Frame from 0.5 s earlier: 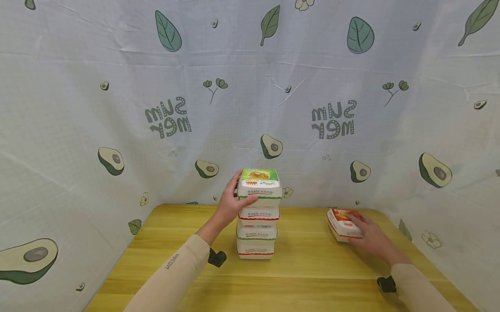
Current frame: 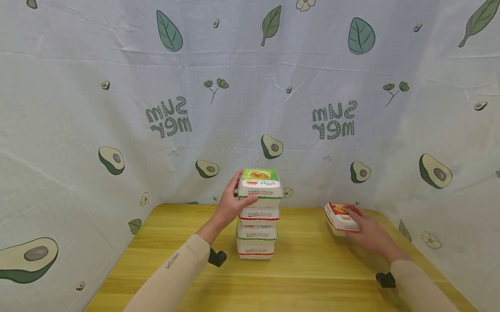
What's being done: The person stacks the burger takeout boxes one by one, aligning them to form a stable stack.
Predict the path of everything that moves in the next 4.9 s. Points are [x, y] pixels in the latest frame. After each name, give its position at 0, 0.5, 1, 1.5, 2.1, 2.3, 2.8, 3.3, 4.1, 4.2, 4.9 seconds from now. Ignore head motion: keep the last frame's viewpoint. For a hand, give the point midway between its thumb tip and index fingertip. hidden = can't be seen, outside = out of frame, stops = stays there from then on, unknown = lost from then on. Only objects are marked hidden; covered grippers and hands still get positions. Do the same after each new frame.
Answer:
red and white burger box: [342, 219] [338, 212] [332, 207] [325, 201] [319, 194] [317, 191] [315, 183] [310, 176] [302, 167] [301, 166] [288, 166]
right hand: [355, 224] [352, 217] [347, 210] [339, 205] [333, 198] [332, 194] [330, 186] [325, 179] [315, 171] [314, 170] [302, 168]

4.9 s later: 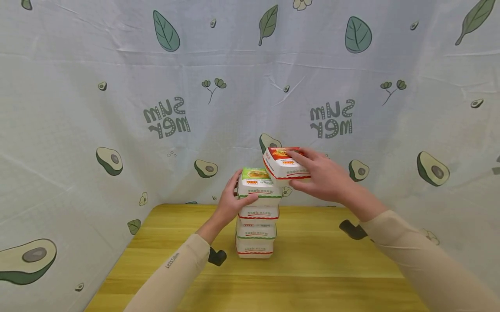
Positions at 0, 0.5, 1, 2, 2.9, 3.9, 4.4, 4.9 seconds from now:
red and white burger box: [286, 166] [279, 165] [273, 165] [262, 164] stops
right hand: [299, 167] [291, 166] [284, 165] [274, 165] stops

